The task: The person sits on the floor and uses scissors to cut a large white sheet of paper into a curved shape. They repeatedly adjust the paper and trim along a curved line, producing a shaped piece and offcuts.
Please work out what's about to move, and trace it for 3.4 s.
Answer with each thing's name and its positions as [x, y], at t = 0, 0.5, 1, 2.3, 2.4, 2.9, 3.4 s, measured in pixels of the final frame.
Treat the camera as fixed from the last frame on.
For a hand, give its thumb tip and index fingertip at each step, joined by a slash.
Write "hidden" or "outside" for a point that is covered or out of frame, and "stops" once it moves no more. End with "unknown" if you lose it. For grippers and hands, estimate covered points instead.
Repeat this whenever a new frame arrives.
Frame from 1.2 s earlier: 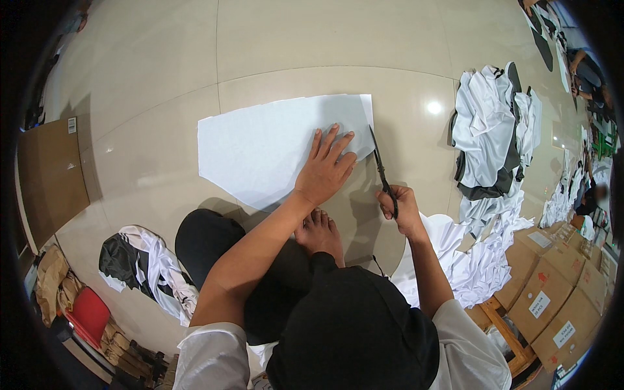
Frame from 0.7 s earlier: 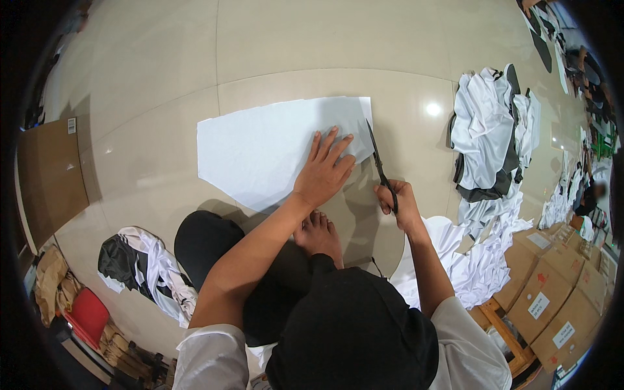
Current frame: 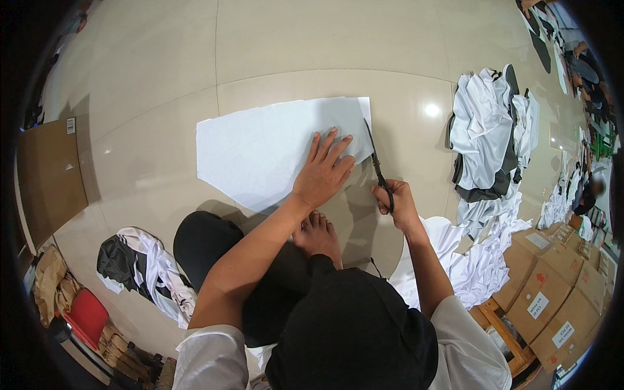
black tailor's scissors: [376, 162] [375, 156] [374, 158] [371, 139] [371, 140] [371, 142] [372, 76]
right hand: [371, 187]/[377, 197] [369, 173]/[376, 184] [367, 176]/[375, 187] [366, 160]/[374, 171] [366, 160]/[372, 171] [365, 163]/[367, 172] [372, 100]/[381, 96]

